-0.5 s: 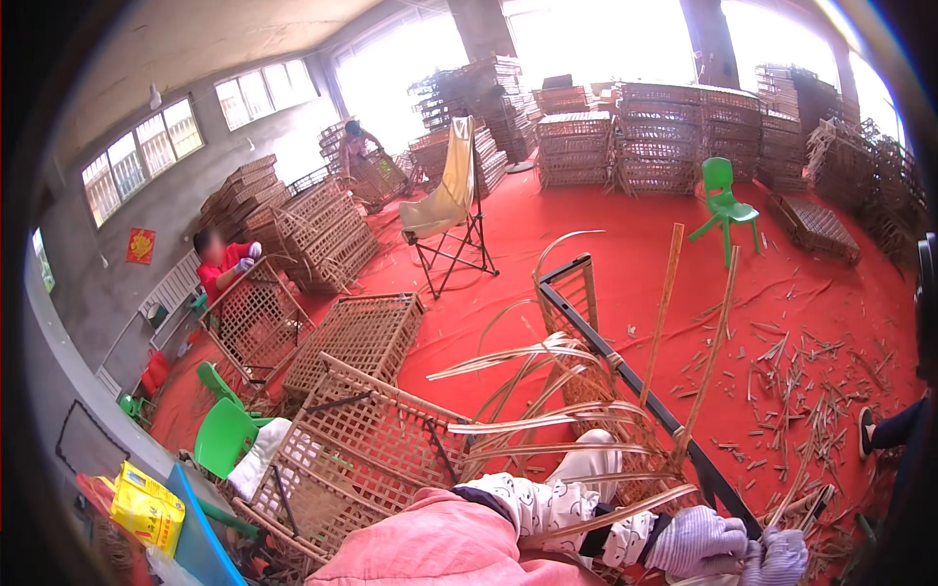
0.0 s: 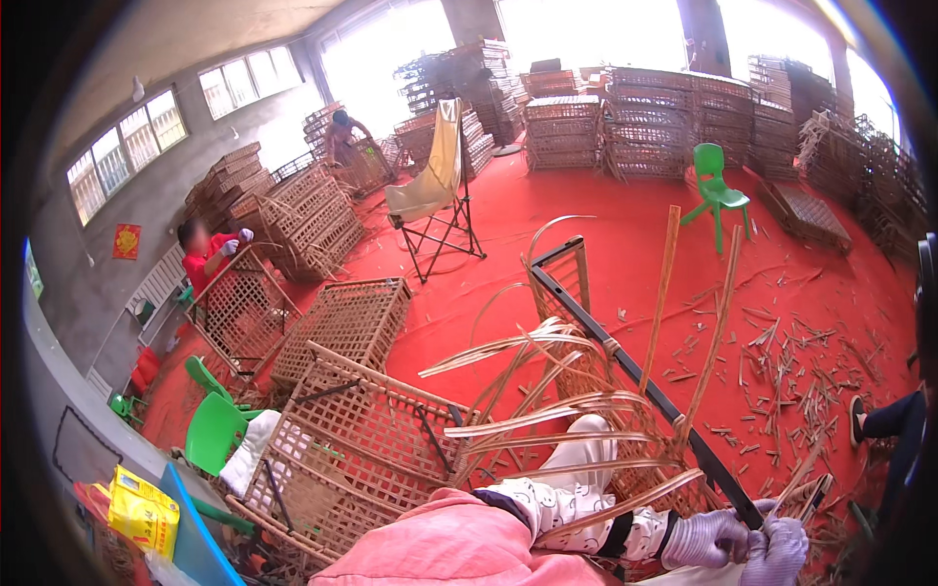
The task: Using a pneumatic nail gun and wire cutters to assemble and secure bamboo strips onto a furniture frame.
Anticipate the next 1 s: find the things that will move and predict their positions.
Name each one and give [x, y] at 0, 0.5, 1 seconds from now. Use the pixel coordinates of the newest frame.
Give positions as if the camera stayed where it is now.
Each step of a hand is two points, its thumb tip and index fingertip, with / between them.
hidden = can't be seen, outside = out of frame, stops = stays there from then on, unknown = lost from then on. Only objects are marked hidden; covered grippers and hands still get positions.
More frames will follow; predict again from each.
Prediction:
thin bamboo strip: [791, 483] [764, 554] [788, 509]
left hand: [716, 560]/[729, 560] [730, 575]/[743, 569] [747, 535]/[759, 525]

